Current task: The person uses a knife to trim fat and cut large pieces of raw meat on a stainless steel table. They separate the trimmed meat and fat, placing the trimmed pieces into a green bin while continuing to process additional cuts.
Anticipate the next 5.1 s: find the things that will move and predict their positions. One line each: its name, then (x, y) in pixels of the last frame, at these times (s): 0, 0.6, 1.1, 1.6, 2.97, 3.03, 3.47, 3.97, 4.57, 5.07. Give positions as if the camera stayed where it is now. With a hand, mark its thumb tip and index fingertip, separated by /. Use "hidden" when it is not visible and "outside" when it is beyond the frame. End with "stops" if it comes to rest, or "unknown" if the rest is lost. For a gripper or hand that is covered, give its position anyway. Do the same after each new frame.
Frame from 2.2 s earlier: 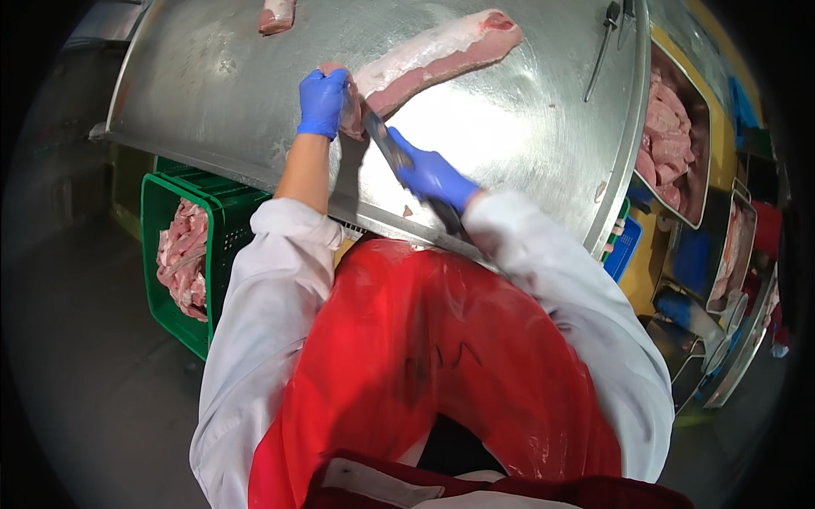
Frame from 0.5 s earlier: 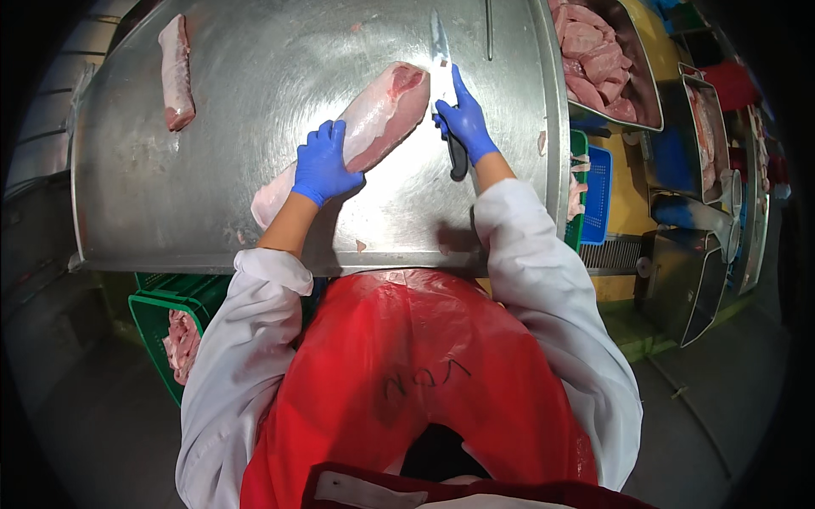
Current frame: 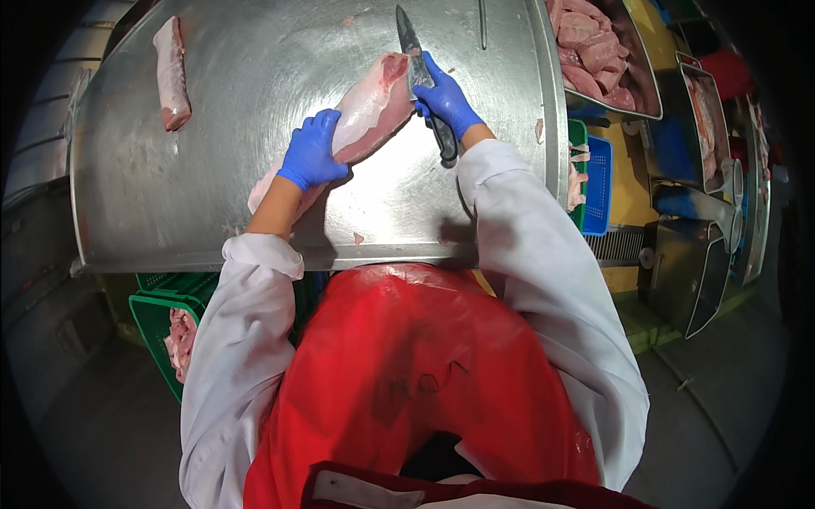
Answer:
black-handled butcher knife: (425, 87) (515, 201) (418, 93) (407, 165) (333, 212) (333, 208) (306, 183) (291, 241) (229, 249) (489, 263)
large pork loin: (344, 134) (344, 144) (344, 140) (326, 132) stops
long white fat strip: hidden hidden (388, 86) (364, 82) (306, 110) (305, 108) (279, 126) (237, 158) (161, 236) (409, 168)
left hand: (345, 166)/(339, 114) (383, 144)/(365, 112) (387, 84)/(379, 96) (377, 62)/(374, 68) (326, 13)/(333, 25) (314, 12)/(320, 21) (246, 12)/(244, 23) unknown
right hand: (418, 100)/(425, 68) (512, 215)/(520, 171) (413, 108)/(420, 71) (400, 157)/(396, 112) (332, 207)/(329, 160) (334, 220)/(329, 172) (304, 192)/(303, 149) (288, 230)/(279, 190) (234, 262)/(218, 222) (497, 279)/(475, 235)

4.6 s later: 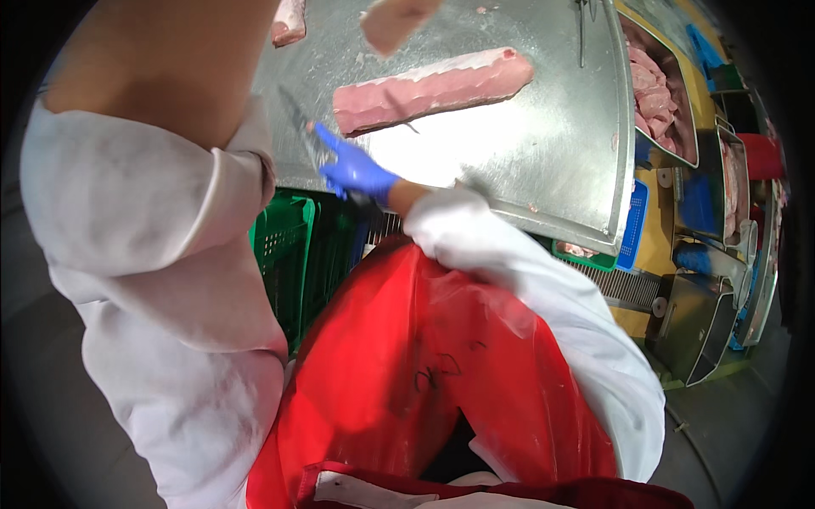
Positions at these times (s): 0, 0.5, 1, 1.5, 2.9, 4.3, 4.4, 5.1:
black-handled butcher knife: (325, 150) (579, 228) (454, 162) (567, 144) (612, 144) (485, 112) (482, 125) (440, 135)
long white fat strip: (397, 20) (526, 131) (535, 138) (543, 139) hidden hidden hidden hidden
small meat scrap: hidden (437, 123) (447, 153) (176, 270) hidden hidden hidden hidden
long fatty meat strip: hidden hidden hidden hidden (490, 55) (488, 50) (482, 48) (442, 56)
left hand: outside (436, 113)/(431, 112) (449, 153)/(442, 155) (180, 264)/(178, 256) (490, 57)/(481, 58) (499, 39)/(495, 42) (497, 36)/(492, 39) (493, 14)/(492, 20)
right hand: (329, 163)/(322, 122) (583, 244)/(571, 201) (474, 179)/(457, 161) (563, 154)/(574, 123) (607, 135)/(626, 112) (479, 108)/(492, 78) (476, 119)/(487, 86) (433, 129)/(452, 95)

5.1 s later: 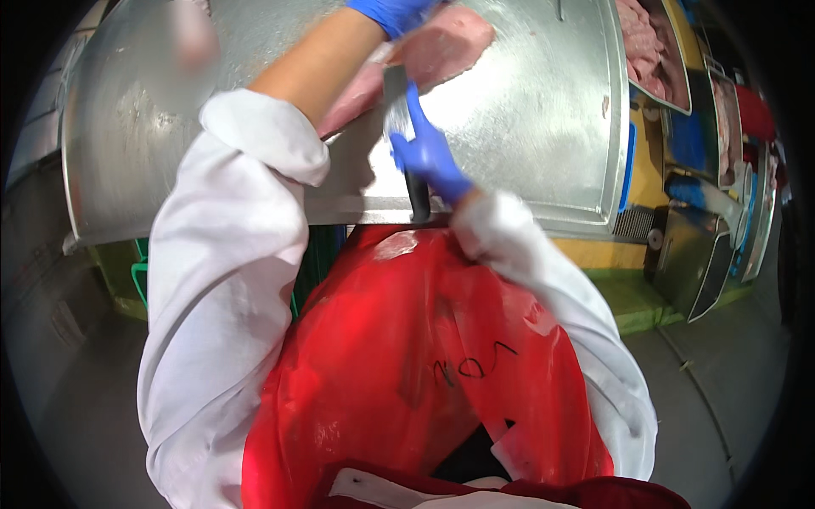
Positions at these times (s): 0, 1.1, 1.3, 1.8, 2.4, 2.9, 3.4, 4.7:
black-handled butcher knife: (404, 137) (291, 193) (313, 162) (464, 45) (480, 30) (447, 32) (477, 83) (440, 46)
large pork loin: (395, 70) (395, 70) (395, 70) (395, 70) (428, 93) (464, 105) stops
long fatty meat strip: (392, 46) (384, 52) (160, 325) (215, 360) hidden hidden hidden hidden
right hand: (395, 133)/(412, 84) (289, 196)/(281, 171) (307, 178)/(299, 136) (454, 44)/(472, 10) (471, 31)/outside (451, 36)/(426, 3) (482, 80)/(455, 47) (452, 61)/(423, 19)

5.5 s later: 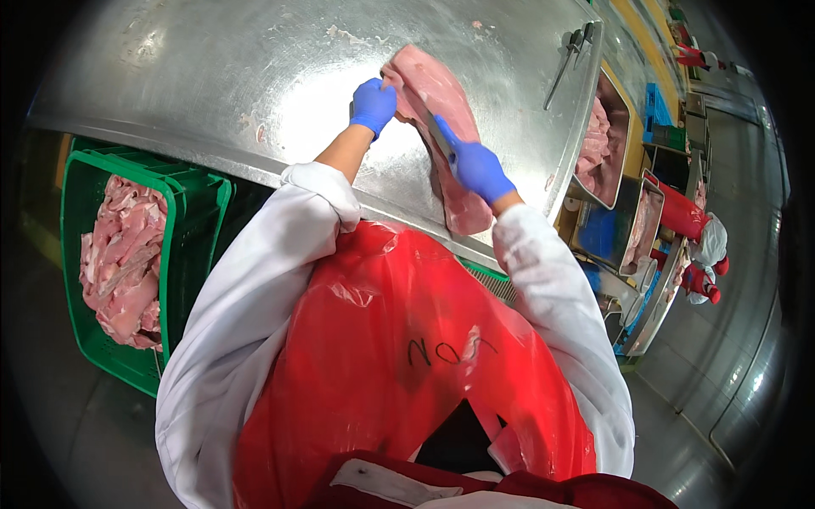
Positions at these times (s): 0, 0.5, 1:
black-handled butcher knife: (446, 146) (490, 229) (489, 225)
thin pink meat strip: (401, 99) (396, 98) (422, 83)
left hand: (395, 88)/(391, 94) (372, 59)/(362, 66) (430, 3)/(432, 18)
right hand: (456, 152)/(439, 124) (496, 241)/(492, 204) (499, 236)/(485, 204)

